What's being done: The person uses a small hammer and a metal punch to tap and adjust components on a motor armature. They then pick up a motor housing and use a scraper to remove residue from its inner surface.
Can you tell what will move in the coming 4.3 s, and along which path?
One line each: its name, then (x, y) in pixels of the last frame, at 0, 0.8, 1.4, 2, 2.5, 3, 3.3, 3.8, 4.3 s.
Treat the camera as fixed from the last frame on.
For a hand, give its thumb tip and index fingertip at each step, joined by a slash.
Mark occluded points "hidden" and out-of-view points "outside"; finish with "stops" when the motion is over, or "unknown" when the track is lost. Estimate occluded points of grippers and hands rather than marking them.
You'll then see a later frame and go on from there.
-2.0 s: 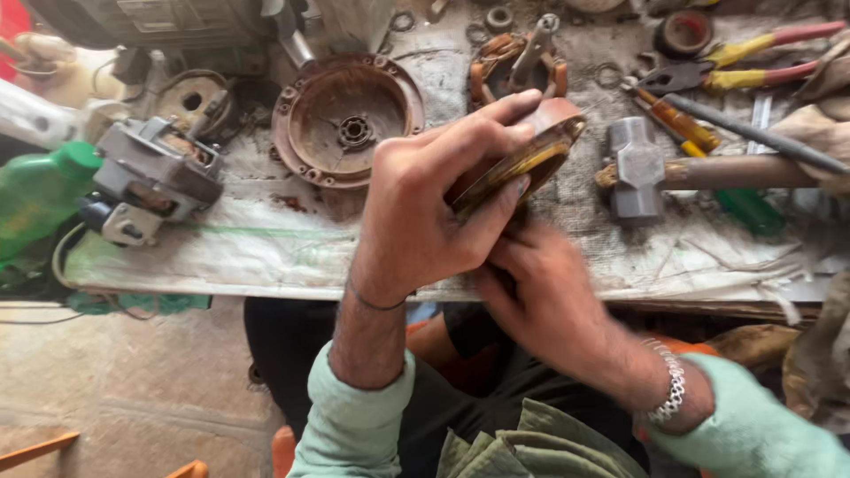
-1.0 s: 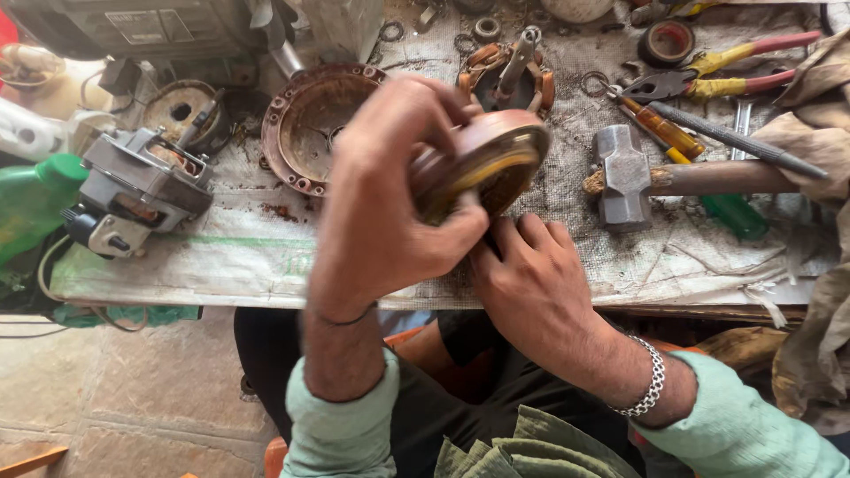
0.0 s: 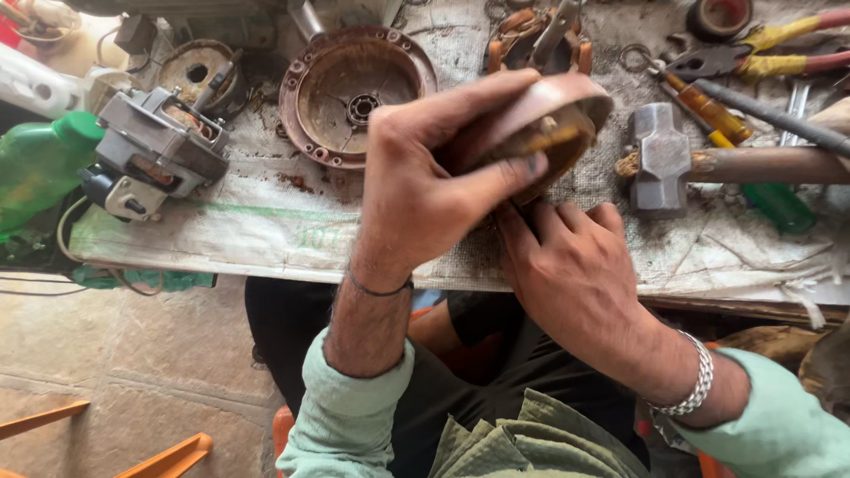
reddish-brown motor housing with yellow inner ring: (529, 137) (523, 135) (523, 138) (535, 141) (495, 157) (551, 135) (530, 140) (525, 144) (525, 146)
left hand: (532, 158)/(525, 75) (528, 153)/(518, 78) (525, 132)/(520, 65) (533, 145)/(529, 77) (498, 134)/(489, 73) (542, 145)/(532, 79) (510, 131)/(503, 75) (490, 146)/(482, 106) (499, 148)/(489, 104)
right hand: (511, 242)/(510, 216) (497, 226)/(499, 208) (490, 247)/(506, 232) (499, 231)/(482, 227) (485, 248)/(480, 200) (508, 251)/(515, 230) (489, 244)/(490, 219) (482, 258)/(479, 210) (476, 250)/(478, 221)

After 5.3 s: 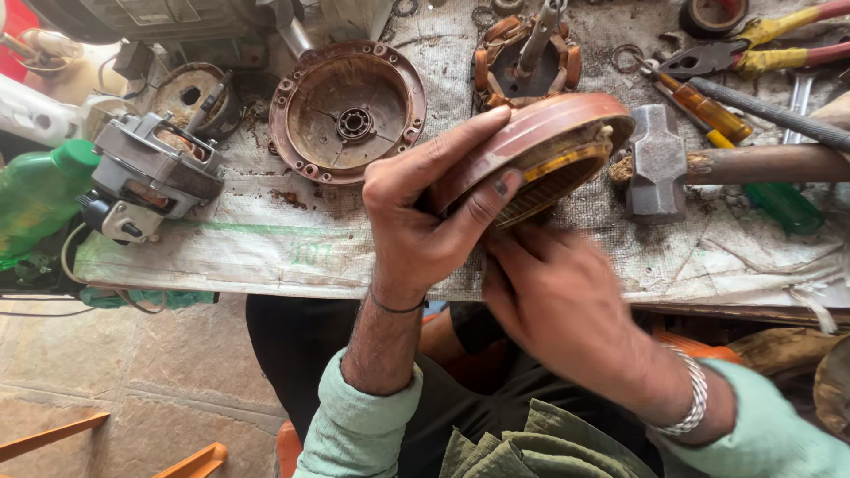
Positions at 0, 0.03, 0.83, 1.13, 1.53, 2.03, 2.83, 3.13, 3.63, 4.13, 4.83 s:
reddish-brown motor housing with yellow inner ring: (531, 159) (531, 157) (527, 156) (529, 150) (548, 154) (501, 156) (531, 151) (521, 150) (530, 155) stops
left hand: (514, 171)/(492, 120) (511, 170)/(490, 119) (499, 168)/(478, 114) (505, 162)/(484, 110) (540, 168)/(517, 108) (488, 151)/(473, 71) (525, 169)/(497, 112) (504, 168)/(474, 126) (518, 170)/(486, 123) stops
right hand: (496, 270)/(501, 241) (500, 269)/(509, 238) (482, 257)/(470, 244) (506, 239)/(486, 238) (567, 200)/(573, 178) (498, 262)/(492, 240) (526, 253)/(523, 212) (513, 256)/(513, 228) (510, 273)/(517, 258) (503, 270)/(510, 252) (508, 240)/(484, 230)

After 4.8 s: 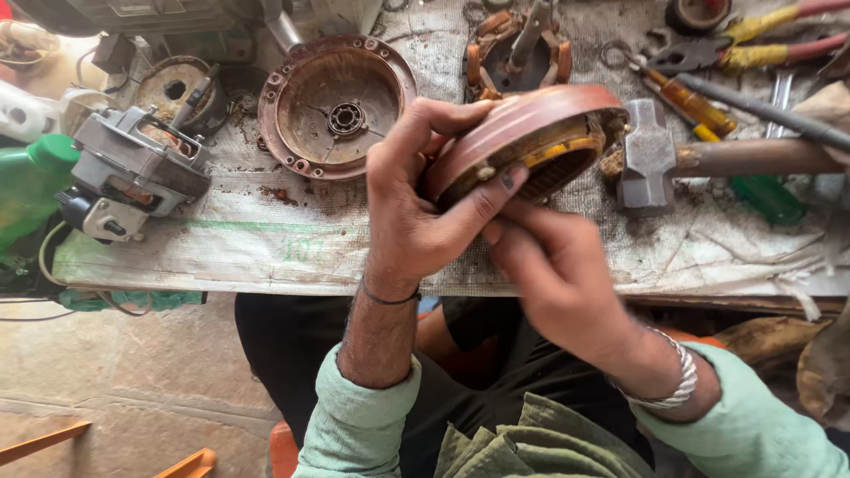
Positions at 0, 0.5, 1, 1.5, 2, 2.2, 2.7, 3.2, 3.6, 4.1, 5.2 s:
reddish-brown motor housing with yellow inner ring: (523, 149) (571, 168) (724, 151) (775, 79) (758, 100) (734, 111) (526, 171) (481, 163) (477, 165) (488, 164) (513, 160)
rolled piece of dark red sandpaper: hidden (785, 159) outside outside outside outside (610, 153) (636, 207) (591, 220) (527, 216) (537, 234)
left hand: (508, 166)/(480, 123) (565, 208)/(540, 136) (628, 208)/(639, 114) (551, 153)/(496, 93) (530, 152)/(481, 98) (556, 182)/(506, 103) (550, 168)/(506, 93) (477, 127)/(453, 85) (467, 130)/(442, 98) (493, 143)/(457, 107) (532, 159)/(513, 91)
right hand: (502, 237)/(477, 227) (725, 206)/(736, 143) (776, 176)/(803, 91) (730, 183)/(742, 96) (756, 194)/(779, 106) (749, 200)/(761, 105) (603, 163)/(544, 84) (668, 196)/(625, 170) (612, 220)/(612, 174) (563, 250)/(527, 233) (531, 263)/(532, 247)

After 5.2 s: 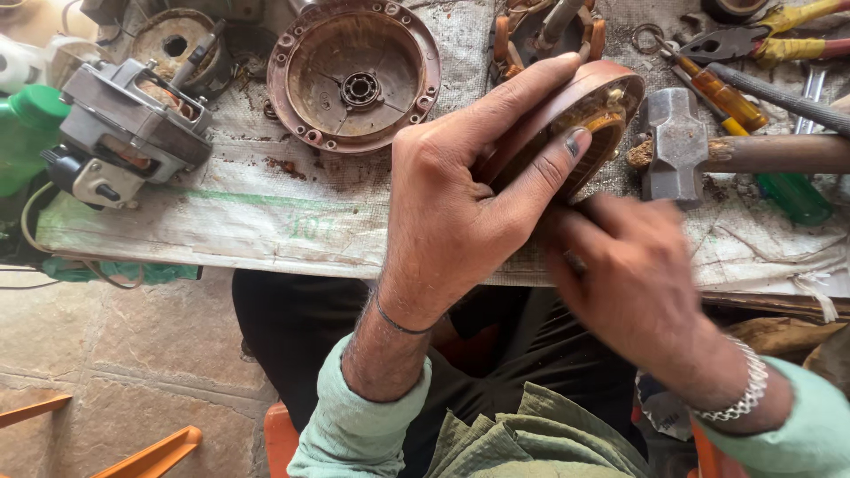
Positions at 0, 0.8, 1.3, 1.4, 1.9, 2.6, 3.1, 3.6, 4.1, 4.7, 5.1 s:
reddish-brown motor housing with yellow inner ring: (558, 137) (571, 136) (572, 147) (563, 144) (579, 142) (609, 151) (605, 154) (588, 141) (611, 156) (603, 150) (595, 139)
rolled piece of dark red sandpaper: (558, 220) (583, 208) hidden hidden hidden hidden hidden (556, 223) (562, 224) (570, 224) (574, 224)
left hand: (578, 137)/(567, 61) (585, 154)/(568, 78) (577, 163)/(561, 90) (575, 158)/(562, 79) (590, 159)/(571, 54) (607, 184)/(593, 94) (604, 185)/(587, 100) (590, 169)/(573, 83) (613, 189)/(601, 103) (606, 183)/(588, 94) (592, 172)/(570, 86)
right hand: (550, 250)/(552, 234) (569, 246)/(563, 215) (519, 265)/(511, 249) (526, 268)/(522, 237) (569, 225)/(572, 213) (558, 257)/(559, 241) (544, 255)/(530, 252) (540, 254)/(543, 221) (540, 245)/(550, 244) (586, 236)/(590, 215) (552, 255)/(552, 215)

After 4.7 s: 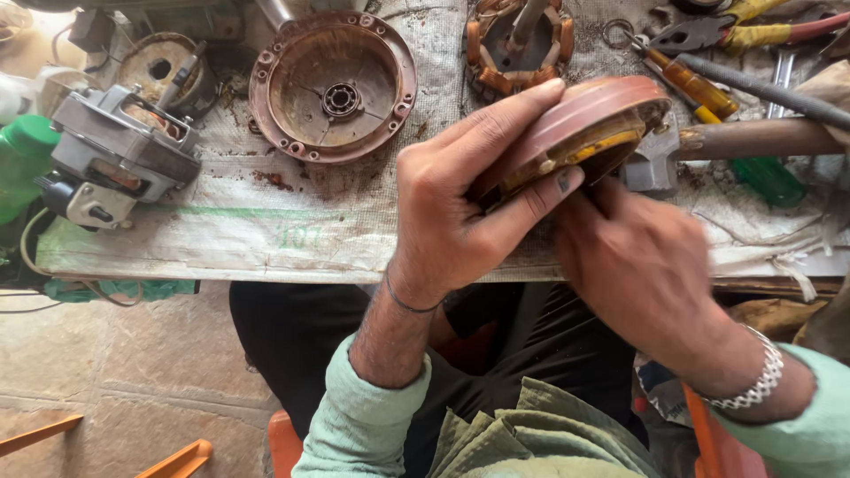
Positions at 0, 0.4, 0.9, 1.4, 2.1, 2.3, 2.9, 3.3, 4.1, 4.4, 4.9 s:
reddish-brown motor housing with yellow inner ring: (568, 143) (561, 134) (560, 139) (550, 137) (558, 132) (557, 133) (568, 136) (573, 145) (563, 140) (564, 141) (549, 139)
rolled piece of dark red sandpaper: (552, 216) (557, 216) (520, 230) (506, 230) (574, 190) hidden hidden hidden hidden (553, 225) (526, 227)
left hand: (575, 174)/(550, 91) (562, 165)/(533, 84) (554, 163)/(528, 84) (541, 162)/(513, 87) (563, 137)/(528, 79) (554, 154)/(523, 97) (583, 159)/(539, 107) (586, 168)/(544, 117) (565, 160)/(529, 111) (566, 174)/(527, 128) (532, 167)/(503, 133)
right hand: (570, 228)/(572, 207) (538, 248)/(535, 209) (503, 262)/(497, 226) (485, 269)/(488, 234) (547, 226)/(547, 192) (508, 257)/(506, 242) (542, 237)/(553, 228) (557, 224)/(569, 217) (524, 253)/(521, 247) (533, 257)/(534, 225) (518, 247)/(495, 221)

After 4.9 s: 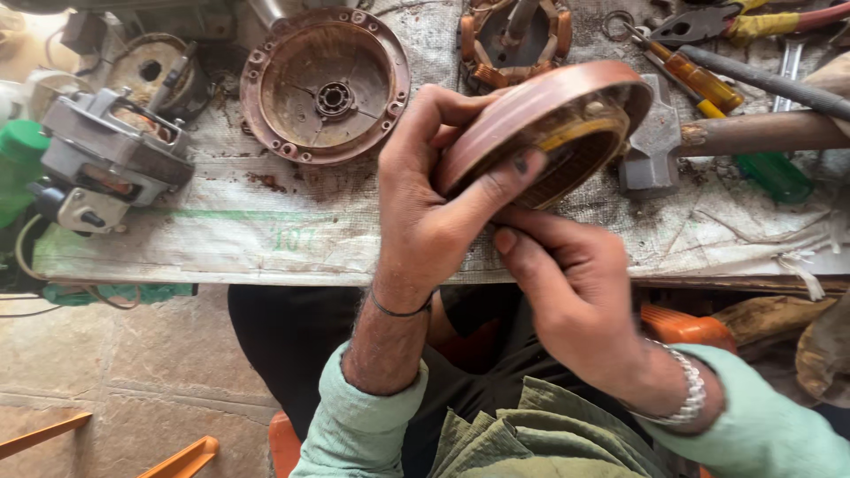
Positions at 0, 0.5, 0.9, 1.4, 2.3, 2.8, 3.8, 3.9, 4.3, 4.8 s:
reddish-brown motor housing with yellow inner ring: (545, 135) (499, 162) (549, 144) (535, 151) (549, 150) (537, 150) (538, 147) (544, 145) (551, 150) (551, 150)
rolled piece of dark red sandpaper: (524, 224) (495, 227) hidden hidden hidden (526, 215) (544, 209) (546, 209) hidden hidden
left hand: (527, 164)/(498, 130) (491, 176)/(465, 114) (545, 164)/(515, 112) (525, 171)/(495, 116) (529, 171)/(493, 115) (522, 167)/(494, 102) (528, 173)/(495, 114) (530, 172)/(498, 117) (540, 177)/(508, 116) (540, 180)/(508, 120)
right hand: (515, 245)/(491, 219) (492, 270)/(478, 223) (512, 252)/(495, 241) (494, 259)/(490, 246) (515, 265)/(495, 244) (512, 255)/(511, 216) (507, 271)/(501, 238) (534, 258)/(537, 231) (527, 265)/(531, 243) (505, 258)/(506, 241)

